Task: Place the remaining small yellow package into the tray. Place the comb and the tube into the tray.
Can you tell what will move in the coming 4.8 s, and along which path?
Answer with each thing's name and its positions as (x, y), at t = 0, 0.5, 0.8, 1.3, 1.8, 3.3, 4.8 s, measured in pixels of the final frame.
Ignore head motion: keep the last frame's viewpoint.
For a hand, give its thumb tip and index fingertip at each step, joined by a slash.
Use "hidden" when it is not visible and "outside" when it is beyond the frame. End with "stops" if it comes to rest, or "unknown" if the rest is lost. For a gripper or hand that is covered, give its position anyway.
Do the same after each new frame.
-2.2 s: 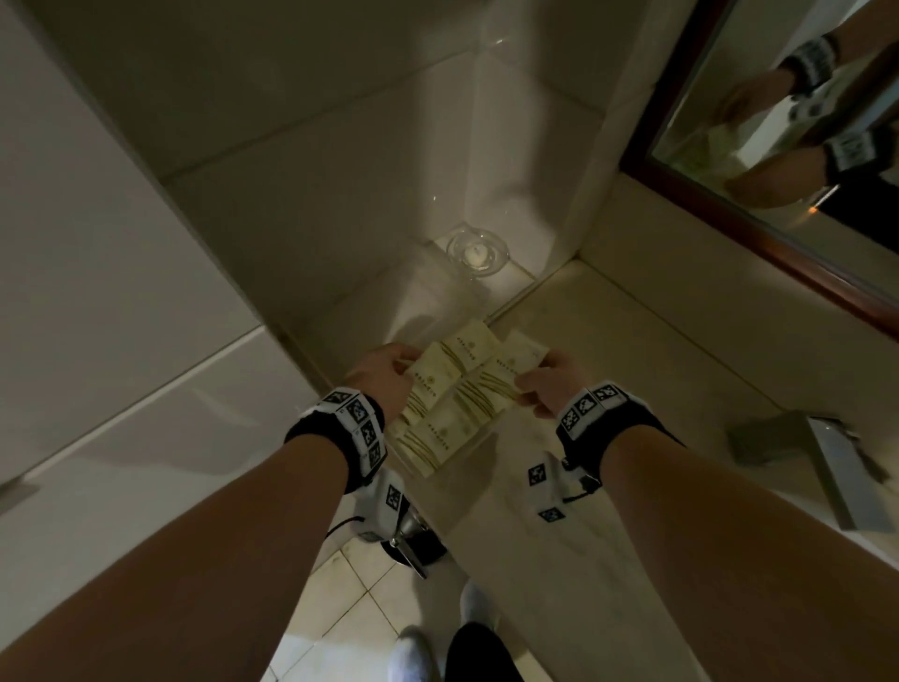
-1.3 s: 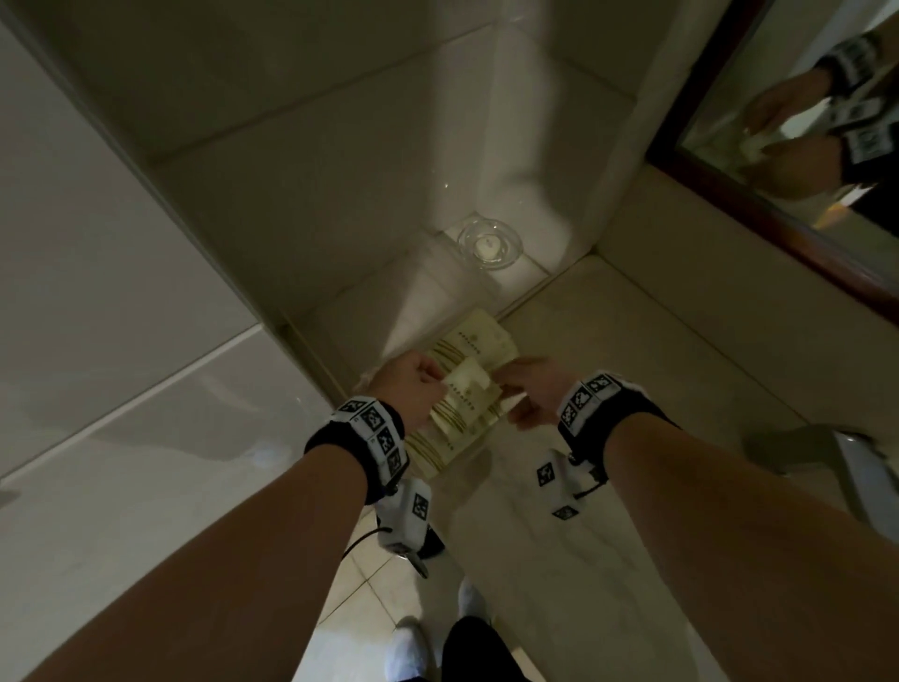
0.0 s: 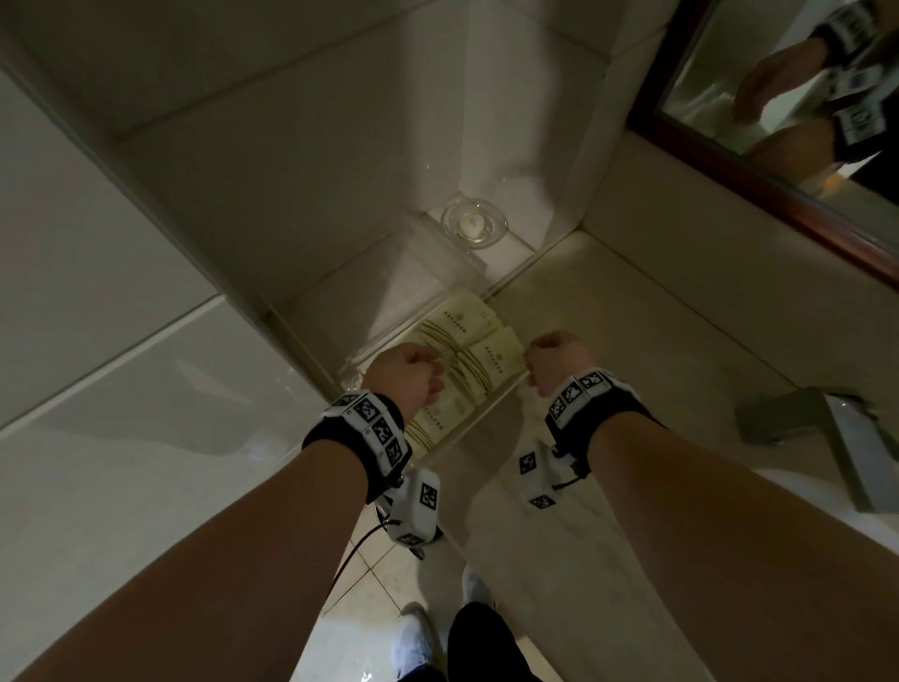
left hand: (430, 367)/(441, 358) (464, 367)/(470, 333) (464, 364)/(474, 336) (498, 301)/(478, 294) (877, 346)/(833, 349) outside outside
right hand: (530, 351)/(529, 348) (511, 356)/(491, 344) (517, 357)/(498, 348) (578, 314)/(575, 315) outside outside outside

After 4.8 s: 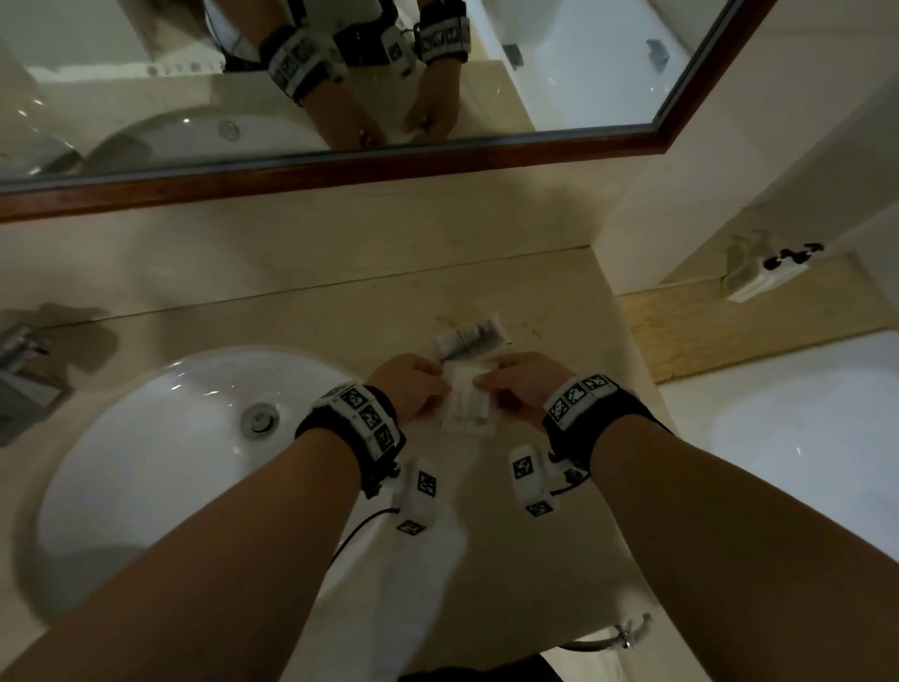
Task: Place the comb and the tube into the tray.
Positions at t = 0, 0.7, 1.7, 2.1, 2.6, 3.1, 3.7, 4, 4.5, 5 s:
white packet with pink stripe: (468, 395) (441, 376) (426, 363) (420, 362) (426, 365) (405, 341) (176, 355) outside outside outside
dark tube in clear wrapper: (471, 339) (471, 339) (469, 342) (468, 343) (471, 342) (466, 310) (326, 298) (130, 333) outside outside
left hand: (449, 389)/(444, 380) (435, 370)/(432, 367) (419, 361)/(410, 361) (419, 343)/(392, 348) (423, 357)/(408, 359) (402, 329)/(386, 338) (156, 357)/(156, 342) outside unknown
right hand: (472, 385)/(473, 383) (467, 377)/(469, 373) (460, 337)/(459, 335) (491, 326)/(501, 319) (480, 343)/(489, 335) (480, 301)/(489, 283) (303, 285)/(301, 276) (56, 326)/(39, 332) outside outside

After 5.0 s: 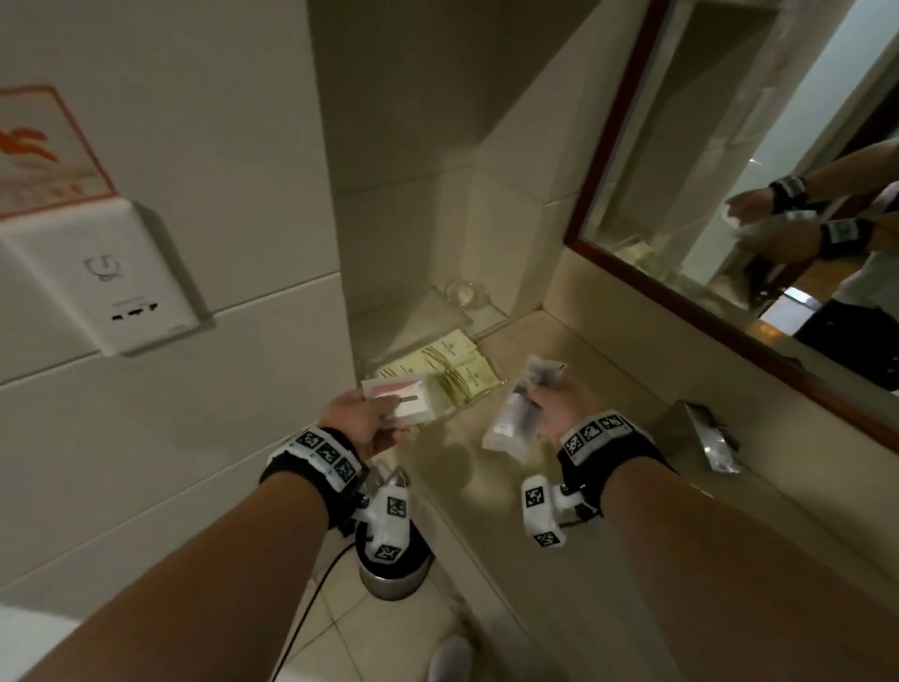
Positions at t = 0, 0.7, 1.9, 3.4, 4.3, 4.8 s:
white packet with pink stripe: (402, 401) (431, 356) (442, 334) stops
dark tube in clear wrapper: (523, 408) (497, 359) (471, 360) (426, 351) (426, 351) (426, 333)
clear plastic tray: (435, 375) (435, 375) (435, 375) (433, 379) (428, 366) (431, 358)
left hand: (399, 404)/(397, 400) (421, 377)/(429, 361) (422, 363)/(425, 368) (400, 390)/(403, 397) (392, 382)/(393, 394) (436, 381)/(435, 364)
right hand: (529, 389)/(528, 398) (504, 362)/(498, 369) (486, 374)/(483, 373) (479, 387)/(474, 394) (469, 382)/(467, 387) (442, 375)/(440, 356)

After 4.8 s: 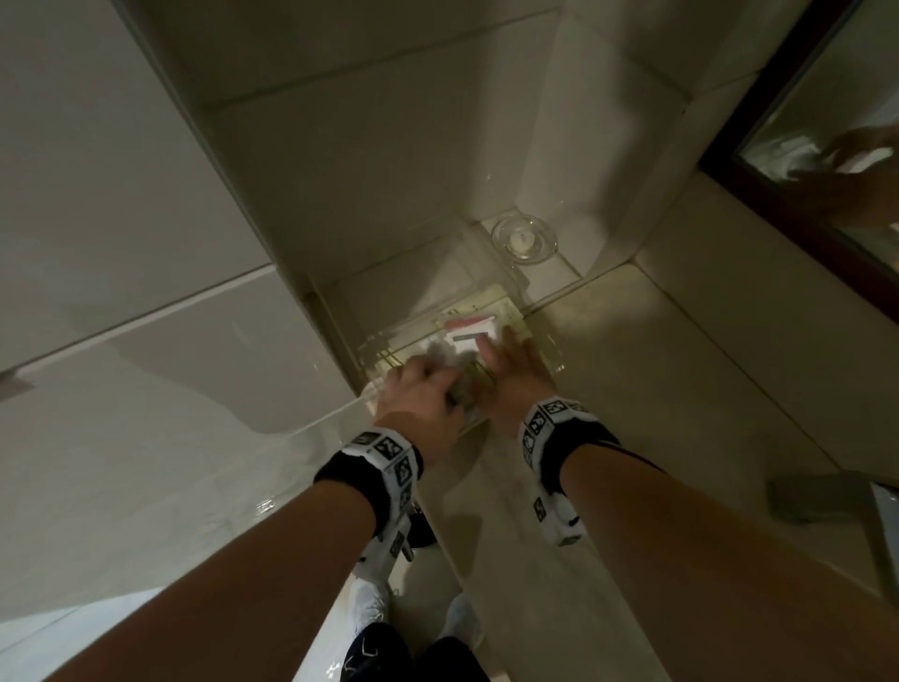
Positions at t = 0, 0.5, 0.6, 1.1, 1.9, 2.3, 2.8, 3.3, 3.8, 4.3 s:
white packet with pink stripe: (472, 335) (472, 335) (472, 335) (472, 335) (472, 335) (466, 346) (475, 356) (480, 364) (511, 343) (503, 335)
left hand: (462, 404)/(464, 370) (463, 410)/(454, 371) (463, 411)/(456, 366) (474, 408)/(467, 371) (482, 410)/(480, 377) (472, 413)/(457, 370) (476, 414)/(468, 359) (478, 414)/(473, 357) (483, 403)/(476, 350) (500, 392)/(496, 340)
right hand: (474, 380)/(475, 344) (499, 375)/(498, 348) (501, 372)/(509, 342) (485, 397)/(517, 343) (488, 390)/(529, 326) (474, 392)/(462, 342) (484, 369)/(484, 333) (496, 378)/(494, 347) (524, 332)/(536, 350) (524, 324)/(524, 324)

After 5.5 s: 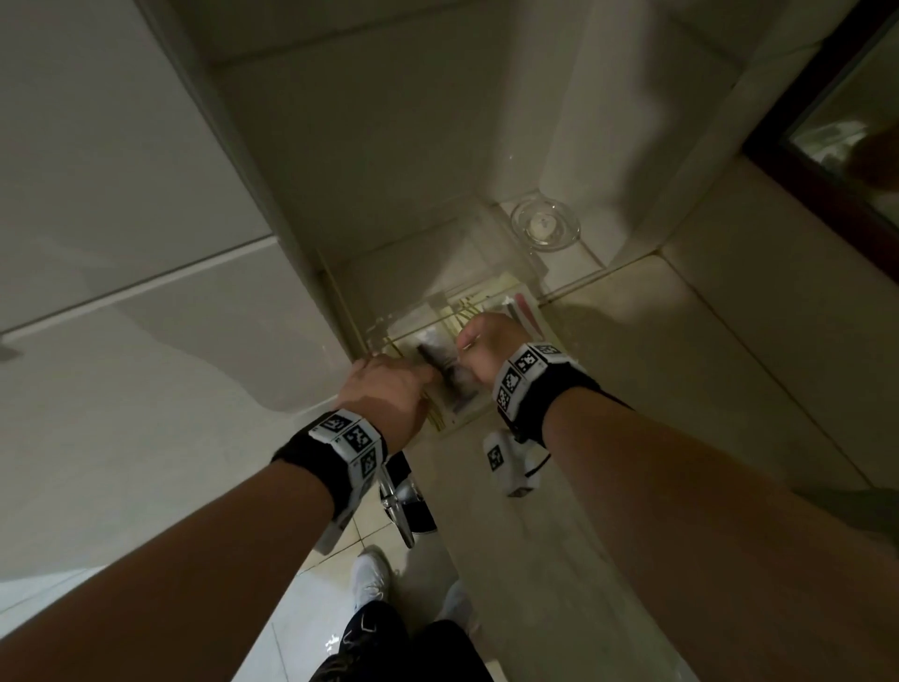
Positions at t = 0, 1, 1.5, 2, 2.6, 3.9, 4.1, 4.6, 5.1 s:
clear plastic tray: (466, 356) (466, 356) (471, 357) (470, 349) (462, 341) (434, 296) (435, 297) (430, 292) (423, 272)
left hand: (427, 398)/(430, 380) (410, 373)/(410, 387) (430, 393)/(432, 395) (452, 380)/(443, 387) (455, 354)/(434, 381) (418, 333)/(414, 355) (421, 347)/(419, 363) (426, 338)/(429, 351) (403, 319)/(406, 327)
right hand: (466, 352)/(460, 348) (582, 319)/(587, 340) unknown

